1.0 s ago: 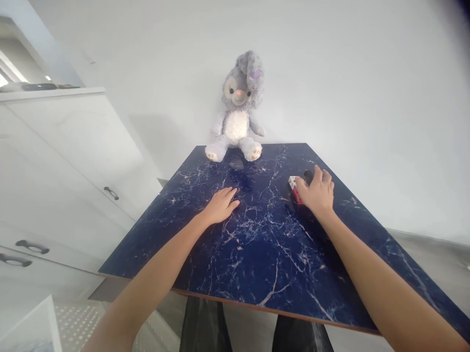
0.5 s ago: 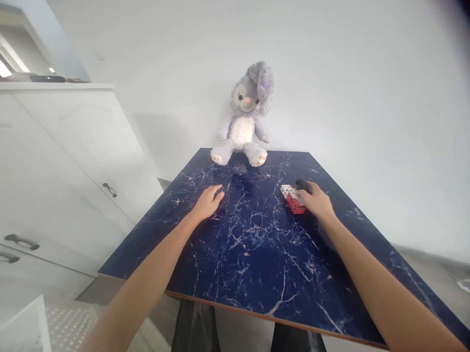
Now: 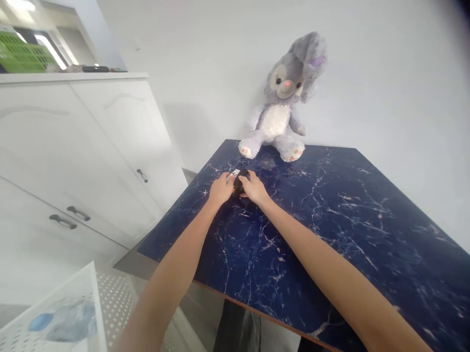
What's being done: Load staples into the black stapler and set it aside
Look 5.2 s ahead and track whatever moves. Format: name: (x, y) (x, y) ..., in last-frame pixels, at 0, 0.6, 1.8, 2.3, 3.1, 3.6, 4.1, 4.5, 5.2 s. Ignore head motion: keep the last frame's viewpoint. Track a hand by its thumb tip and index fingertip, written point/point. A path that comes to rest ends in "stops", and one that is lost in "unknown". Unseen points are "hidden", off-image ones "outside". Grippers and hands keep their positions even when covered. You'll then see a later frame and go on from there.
black stapler with orange button: (304, 189) (247, 187) (251, 185) (250, 187) (252, 186) (260, 188) stops
red and white staple box: (277, 189) (220, 176) hidden (217, 182) (228, 175) (258, 176) (259, 176) (260, 178) (264, 178)
red and white staple box: (283, 200) (225, 184) hidden (228, 185) stops
left hand: (233, 176)/(233, 175) (219, 175)/(218, 174) (234, 182)/(236, 182) (219, 180)/(215, 176) (226, 172)/(224, 169) (251, 181)/(249, 172) (248, 178)/(247, 171) (250, 179)/(248, 173) (254, 179)/(250, 175)

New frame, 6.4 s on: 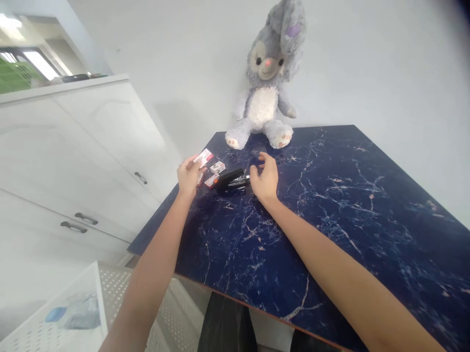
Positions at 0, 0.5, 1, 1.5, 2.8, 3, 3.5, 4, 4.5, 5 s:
black stapler with orange button: (232, 180) (232, 180) (230, 180) (234, 184) (230, 183) (229, 182) (238, 179) (238, 179) (238, 179) (284, 208)
red and white staple box: (204, 157) (200, 191) hidden hidden hidden hidden (202, 178) (202, 178) (217, 182) (231, 185)
red and white staple box: (195, 180) (195, 180) (195, 180) (195, 180) (195, 180) (195, 180) (195, 180) (195, 180) (205, 185) (220, 193)
red and white staple box: (211, 181) (211, 181) (211, 181) (212, 180) (221, 182) (221, 182) (220, 183) (218, 184) (218, 184) (252, 208)
small white printed box: (217, 167) (217, 167) (217, 167) (217, 167) (217, 167) (217, 167) (217, 167) (217, 167) (217, 167) (265, 190)
left hand: (203, 162)/(202, 157) (205, 183)/(207, 181) (223, 190)/(225, 175) (215, 178)/(211, 172) (212, 170)/(213, 165) (217, 173)/(220, 166) (245, 189)/(243, 195) (281, 221)/(262, 221) (204, 163)/(206, 164) (257, 190)/(264, 183)
right hand: (255, 168)/(258, 154) (259, 182)/(260, 167) (244, 189)/(244, 166) (249, 185)/(248, 166) (240, 194)/(236, 170) (239, 194)/(237, 169) (256, 200)/(256, 201) (275, 224)/(282, 232) (272, 223)/(287, 231) (279, 215)/(276, 188)

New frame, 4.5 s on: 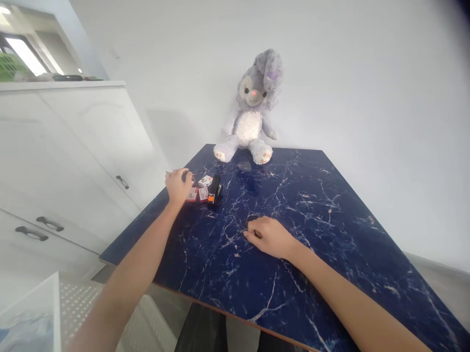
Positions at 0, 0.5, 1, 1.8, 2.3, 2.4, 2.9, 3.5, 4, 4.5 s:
black stapler with orange button: (214, 191) (252, 217) (265, 216) (269, 209) (262, 204) (262, 205) (258, 206) (264, 205) stops
red and white staple box: (202, 192) (215, 195) (227, 199) (255, 222) (262, 232) (262, 232) (262, 232) (263, 219) (253, 211) (245, 202)
red and white staple box: (192, 195) (206, 203) (222, 213) (223, 217) stops
red and white staple box: (203, 194) (231, 217) (238, 219) stops
small white printed box: (206, 181) (244, 201) (260, 198) stops
left hand: (192, 174)/(194, 175) (238, 202)/(245, 196) (228, 201)/(232, 196) (254, 223)/(259, 218) (239, 205)/(245, 202) (238, 206)/(245, 204) (238, 208)/(244, 202) (242, 208)/(247, 202) (245, 208)/(249, 203) (239, 199)/(243, 195)
right hand: (248, 233)/(261, 240) (255, 225)/(253, 201) (261, 220)/(266, 211) (269, 217)/(269, 195) (271, 216)/(273, 211) (273, 216)/(272, 208) (296, 218)/(301, 220) (267, 229)/(269, 217) (266, 222)/(264, 206) (269, 217)/(264, 210)

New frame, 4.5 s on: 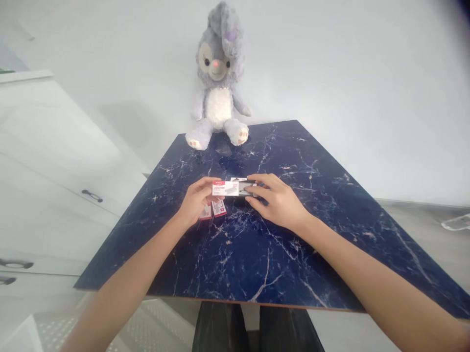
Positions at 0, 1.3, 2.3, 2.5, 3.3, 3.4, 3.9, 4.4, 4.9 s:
red and white staple box: (225, 188) (221, 180) (223, 182) (223, 182) (235, 191) (236, 192) (242, 195) stops
left hand: (217, 187)/(220, 181) (214, 183)/(215, 177) (214, 184)/(216, 177) (215, 184)/(216, 178) (226, 192)/(228, 186) (228, 194)/(229, 186) (231, 198)/(235, 188) (230, 199)/(233, 187) (230, 201)/(234, 190)
right hand: (250, 198)/(245, 192) (266, 188)/(261, 188) (265, 190)/(261, 189) (266, 192)/(262, 188) (264, 189)/(261, 193) (261, 193)/(259, 197) (257, 194)/(260, 204) (255, 192)/(258, 202) (252, 196)/(254, 202)

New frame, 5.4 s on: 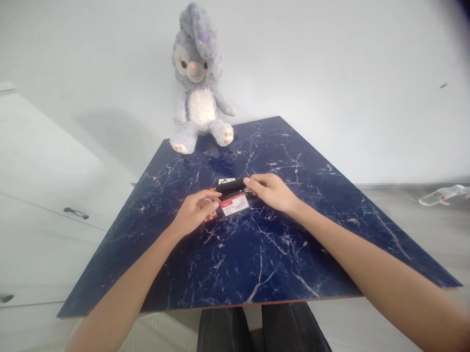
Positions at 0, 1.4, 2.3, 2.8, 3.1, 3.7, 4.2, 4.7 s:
red and white staple box: (234, 204) (238, 219) (238, 219) (238, 219) (238, 219) (238, 219) (238, 219) (234, 224)
red and white staple box: (195, 219) (195, 219) hidden hidden hidden (209, 201) (222, 204) (222, 204)
red and white staple box: (211, 214) (211, 214) (208, 209) (220, 204) (224, 206) (224, 207) hidden hidden
left hand: (218, 204)/(221, 198) (212, 200)/(212, 187) (218, 208)/(225, 195) (221, 213)/(225, 191) (227, 216)/(227, 190) (209, 215)/(213, 193) (225, 217)/(226, 191) (225, 216)/(226, 189)
right hand: (245, 180)/(252, 195) (249, 191)/(261, 197) (253, 187)/(244, 187) (252, 193)/(248, 197) (246, 198)/(238, 196) (244, 199)/(240, 195) (243, 191)/(249, 196) (236, 227)/(246, 214)

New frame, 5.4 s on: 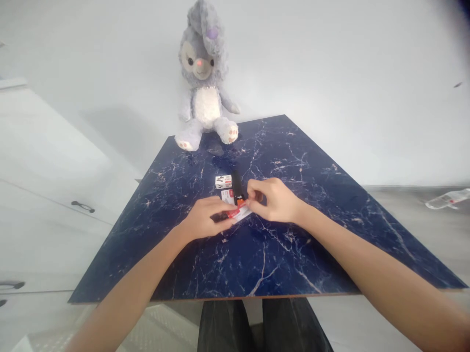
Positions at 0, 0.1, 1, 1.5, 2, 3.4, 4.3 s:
black stapler with orange button: (238, 188) (238, 188) (238, 188) (238, 188) (238, 188) (242, 193) (284, 160)
red and white staple box: (239, 212) (233, 199) (228, 199) (228, 199) (228, 198) (228, 199) (268, 167)
red and white staple box: (228, 197) (228, 197) (228, 197) (228, 197) (228, 197) (228, 197) (271, 175)
small white printed box: (223, 182) (223, 182) (223, 182) (223, 182) (224, 180) (227, 182) (265, 157)
left hand: (233, 219)/(237, 209) (224, 206)/(225, 198) (230, 213)/(227, 191) (229, 211)/(230, 187) (229, 215)/(227, 182) (220, 209)/(217, 175) (271, 184)/(259, 156)
right hand: (252, 203)/(256, 203) (253, 193)/(257, 194) (251, 201)/(248, 198) (251, 201)/(248, 200) (251, 200)/(249, 201) (252, 197)/(248, 192) (281, 178)/(284, 155)

